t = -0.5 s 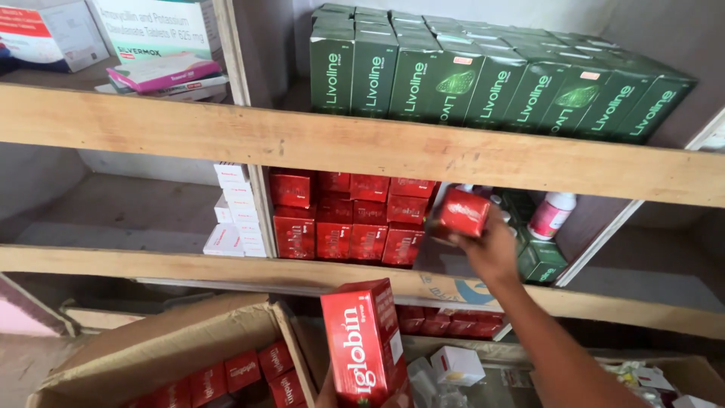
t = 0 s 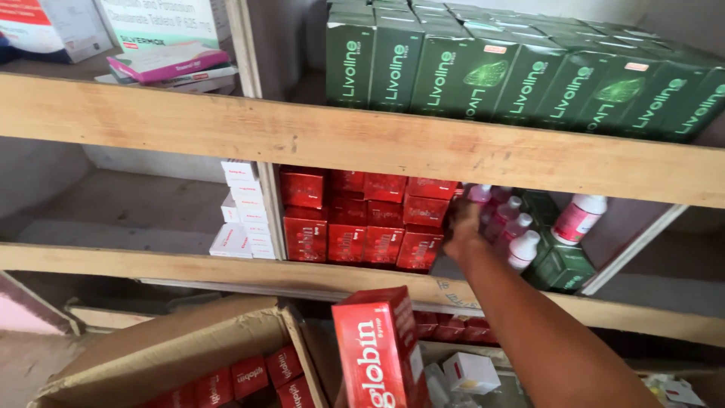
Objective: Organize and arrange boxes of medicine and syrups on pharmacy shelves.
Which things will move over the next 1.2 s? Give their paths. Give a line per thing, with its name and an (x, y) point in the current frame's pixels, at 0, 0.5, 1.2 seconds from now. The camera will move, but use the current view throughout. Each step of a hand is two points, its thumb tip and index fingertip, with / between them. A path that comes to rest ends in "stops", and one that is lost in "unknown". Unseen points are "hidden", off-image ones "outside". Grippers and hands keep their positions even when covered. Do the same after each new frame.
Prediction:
red Iglobin syrup box: hidden (382, 352) (405, 348)
right hand: (449, 202)/(444, 203) (471, 232)/(464, 231) (396, 365)/(397, 321)

